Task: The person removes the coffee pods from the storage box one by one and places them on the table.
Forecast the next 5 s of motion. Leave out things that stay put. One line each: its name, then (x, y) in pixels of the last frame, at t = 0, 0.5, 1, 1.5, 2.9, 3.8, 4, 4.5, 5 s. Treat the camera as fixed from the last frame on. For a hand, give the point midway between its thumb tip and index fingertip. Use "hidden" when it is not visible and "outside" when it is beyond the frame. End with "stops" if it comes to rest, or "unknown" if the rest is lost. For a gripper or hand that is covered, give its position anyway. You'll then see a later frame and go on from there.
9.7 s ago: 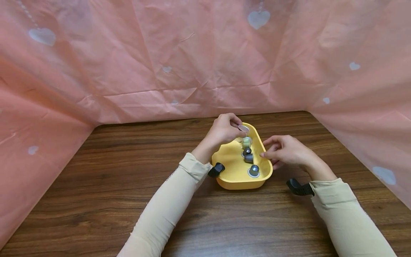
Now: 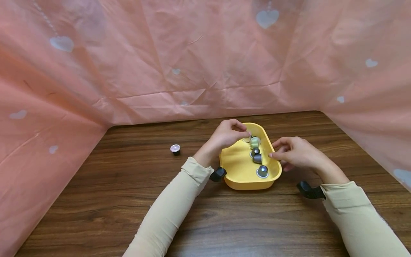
purple-grey coffee pod: (258, 158) (258, 158) (258, 158) (258, 158) hidden (262, 152) (261, 150) (255, 145) (239, 137)
left hand: (253, 133) (260, 132) (266, 142) (264, 152) (264, 161) (265, 154) (265, 152) (260, 147) (244, 137)

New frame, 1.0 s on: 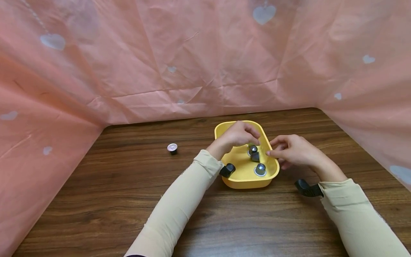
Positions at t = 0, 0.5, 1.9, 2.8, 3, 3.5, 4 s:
purple-grey coffee pod: (255, 157) (255, 157) hidden (259, 151) (258, 148) (252, 143) (236, 135)
left hand: (263, 141) (261, 150) (261, 159) (263, 153) (263, 150) (257, 145) (241, 136)

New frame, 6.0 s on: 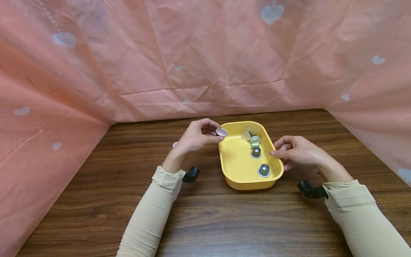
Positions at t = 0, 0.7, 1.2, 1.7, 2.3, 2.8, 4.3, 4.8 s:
purple-grey coffee pod: (221, 133) (213, 133) (198, 133) (194, 138) (196, 140) (197, 143) stops
left hand: (225, 134) (218, 133) (204, 135) (200, 139) (202, 141) (201, 144) (203, 141) (196, 123)

